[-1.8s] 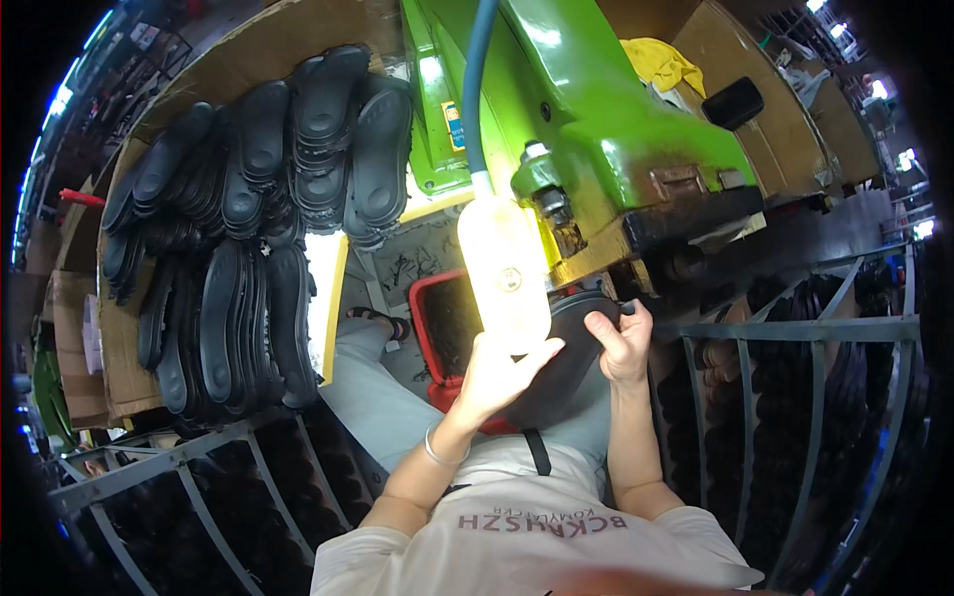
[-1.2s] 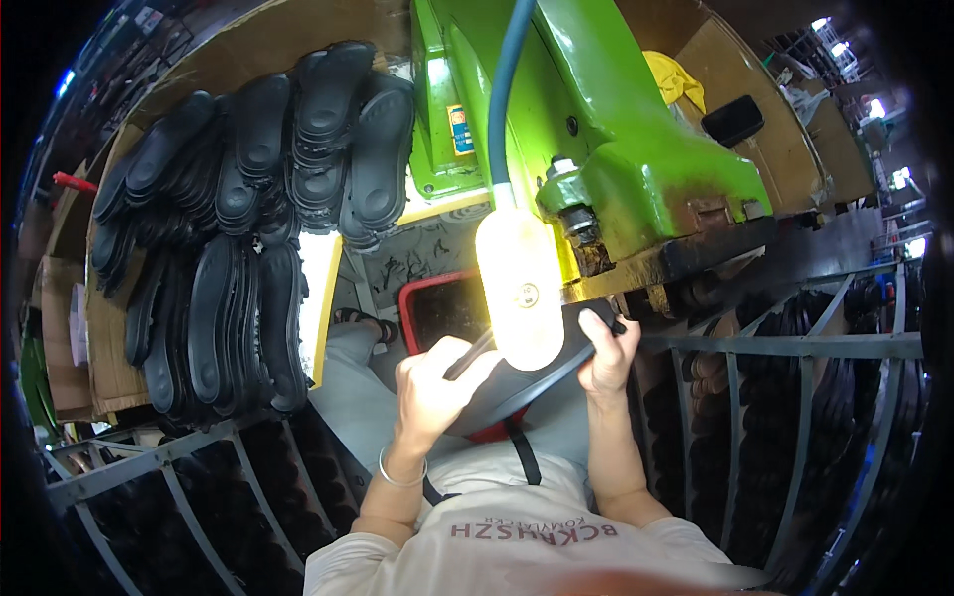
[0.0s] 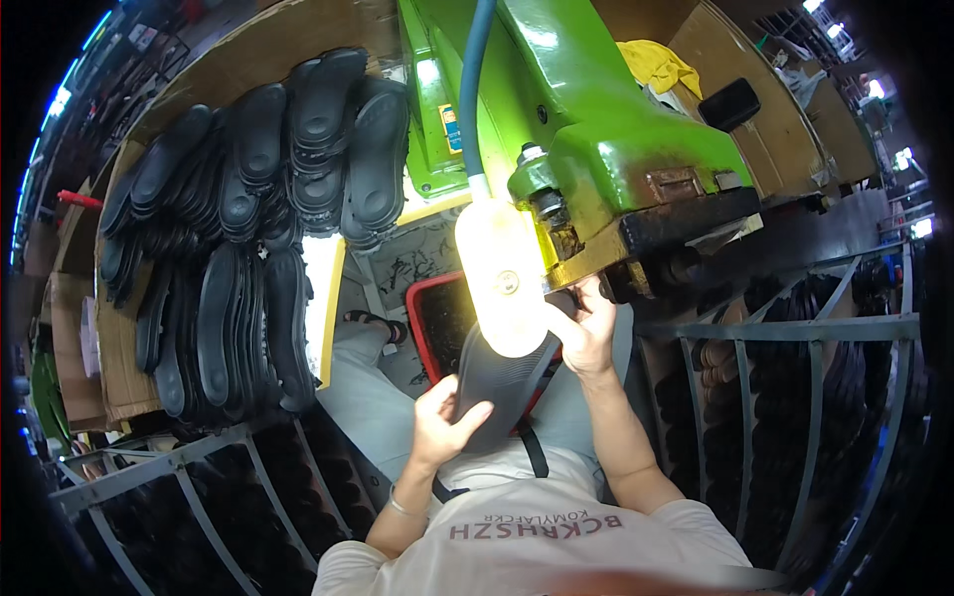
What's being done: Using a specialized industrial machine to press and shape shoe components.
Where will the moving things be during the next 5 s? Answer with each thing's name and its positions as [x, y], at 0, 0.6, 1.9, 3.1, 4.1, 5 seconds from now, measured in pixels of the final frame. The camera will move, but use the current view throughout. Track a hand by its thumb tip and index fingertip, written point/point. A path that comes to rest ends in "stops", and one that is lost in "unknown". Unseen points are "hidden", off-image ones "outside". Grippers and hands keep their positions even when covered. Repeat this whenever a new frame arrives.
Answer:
black rubber shoe sole: [504, 372] [570, 354] [522, 359] [544, 372] [734, 272] [733, 173]
black rubber shoe sole: [377, 155] [377, 155] [377, 155] [377, 155] [370, 148] [550, 378]
left hand: [489, 403]/[480, 379] [532, 341]/[528, 324] [475, 390]/[462, 379] [548, 341]/[534, 326] [376, 204]/[358, 192] [524, 354]/[517, 339]
right hand: [541, 308]/[552, 277] [607, 414]/[604, 388] [596, 301]/[603, 284] [569, 388]/[552, 376] [675, 340]/[668, 325] [531, 425]/[524, 402]

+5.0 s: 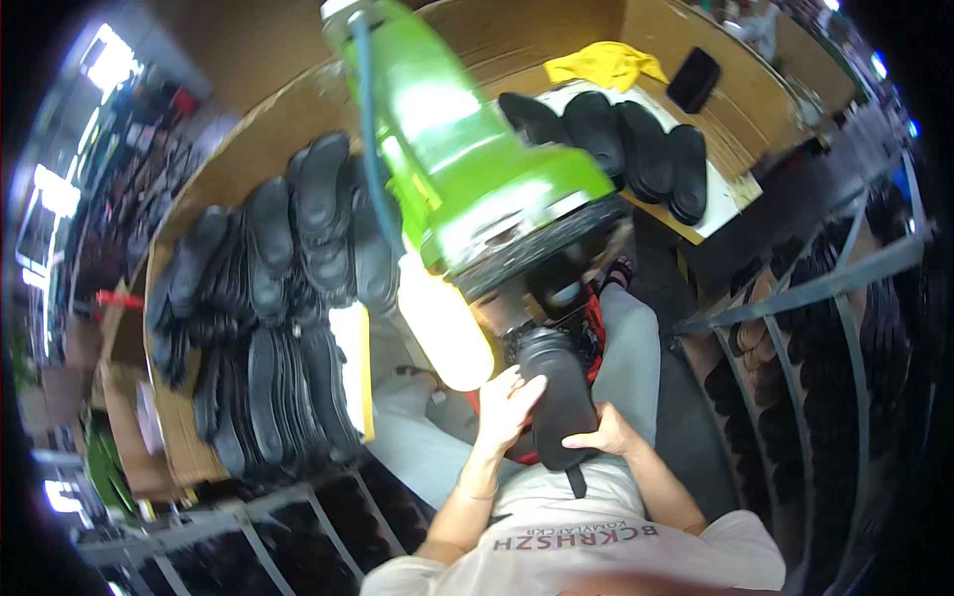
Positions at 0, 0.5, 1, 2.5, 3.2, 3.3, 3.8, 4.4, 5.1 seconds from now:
black rubber shoe sole: [560, 399] [578, 385] [550, 348] [528, 389] [512, 401] [520, 406] [587, 359] [478, 385] [586, 353]
left hand: [535, 382]/[527, 370] [538, 356]/[529, 351] [504, 367]/[493, 348] [536, 343]/[530, 333] [510, 360]/[503, 348] [525, 361]/[515, 347] [534, 354]/[524, 339] [436, 387]/[425, 370] [516, 394]/[506, 381]
right hand: [563, 446]/[554, 425] [619, 442]/[613, 411] [646, 305]/[645, 277] [570, 336]/[580, 322] [541, 335]/[543, 311] [542, 342]/[547, 317] [672, 357]/[672, 336] [578, 309]/[574, 281] [640, 282]/[648, 251]

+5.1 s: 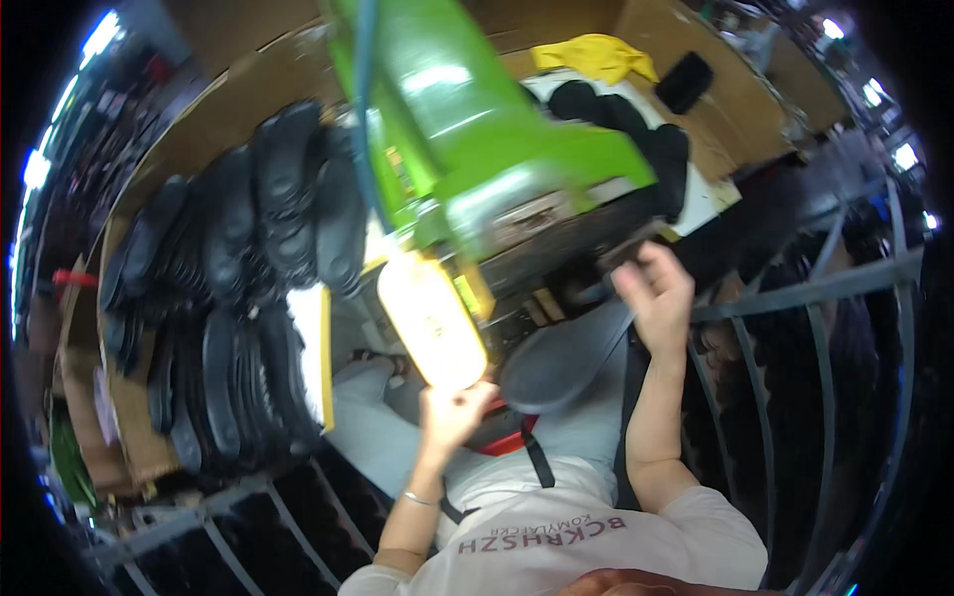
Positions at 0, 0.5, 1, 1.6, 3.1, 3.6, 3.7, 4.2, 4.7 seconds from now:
black rubber shoe sole: [578, 350] [686, 169] [676, 172] [676, 172] hidden hidden hidden hidden hidden
black rubber shoe sole: [340, 221] [350, 219] [385, 386] [537, 376] [479, 398] [549, 379] [554, 378] [567, 353] [553, 376]
left hand: [486, 384]/[476, 370] [347, 271]/[333, 269] [389, 416]/[359, 404] [532, 341]/[527, 326] [491, 399]/[483, 382] [526, 324]/[520, 319] [521, 328]/[516, 323] [524, 330]/[520, 324] [514, 335]/[507, 332]
right hand: [626, 278]/[636, 249] [671, 193]/[695, 193] [542, 322]/[510, 332] [545, 434]/[536, 397] [511, 326]/[516, 288] [545, 445]/[539, 434] [578, 439]/[569, 419] [595, 391]/[586, 380] [570, 437]/[559, 430]

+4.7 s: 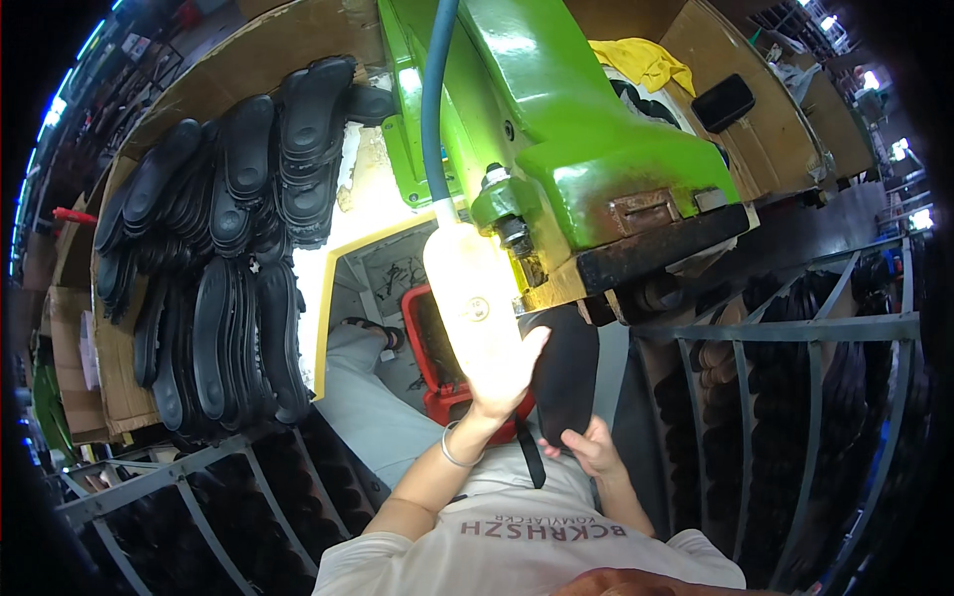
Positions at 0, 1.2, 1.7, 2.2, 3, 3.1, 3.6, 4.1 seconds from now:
black rubber shoe sole: [565, 372] [562, 372] [582, 365] [585, 341] [561, 368] [568, 373] [566, 358] [596, 343]
left hand: [525, 324]/[517, 320] [528, 319]/[521, 310] [530, 334]/[517, 322] [503, 338]/[494, 325] [544, 313]/[538, 291] [537, 313]/[527, 296] [535, 321]/[509, 302] [525, 330]/[508, 318]
right hand: [563, 435]/[552, 427] [550, 442]/[543, 430] [621, 416]/[620, 395] [666, 335]/[665, 322] [559, 424]/[554, 403] [574, 431]/[568, 408] [585, 399]/[584, 384] [661, 349]/[655, 338]

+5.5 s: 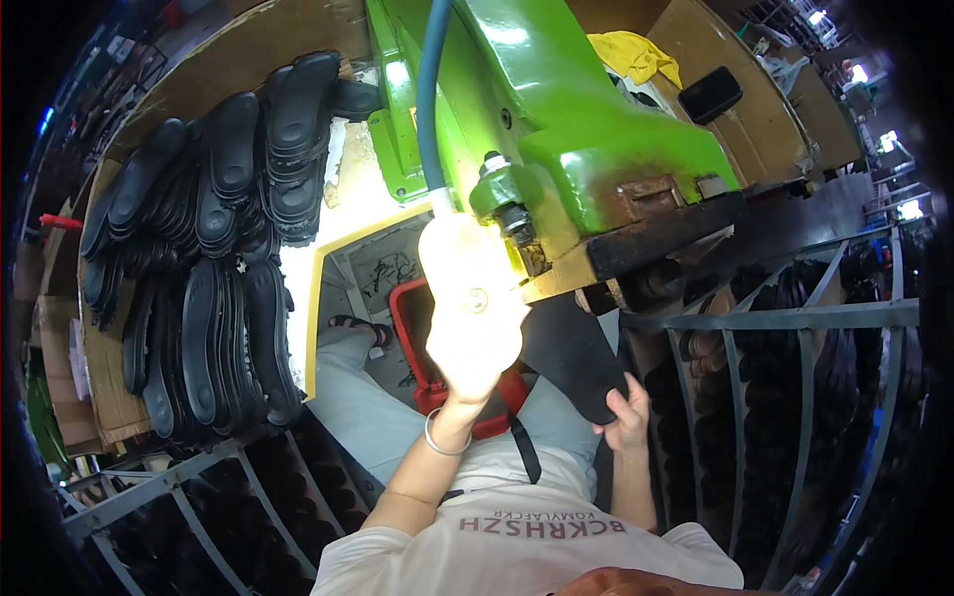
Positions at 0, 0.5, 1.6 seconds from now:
black rubber shoe sole: [572, 355] [533, 355] [540, 348]
left hand: [507, 313]/[485, 300] [514, 359]/[488, 342] [482, 333]/[467, 308]
right hand: [609, 389]/[603, 379] [544, 369]/[538, 353] [572, 388]/[569, 375]

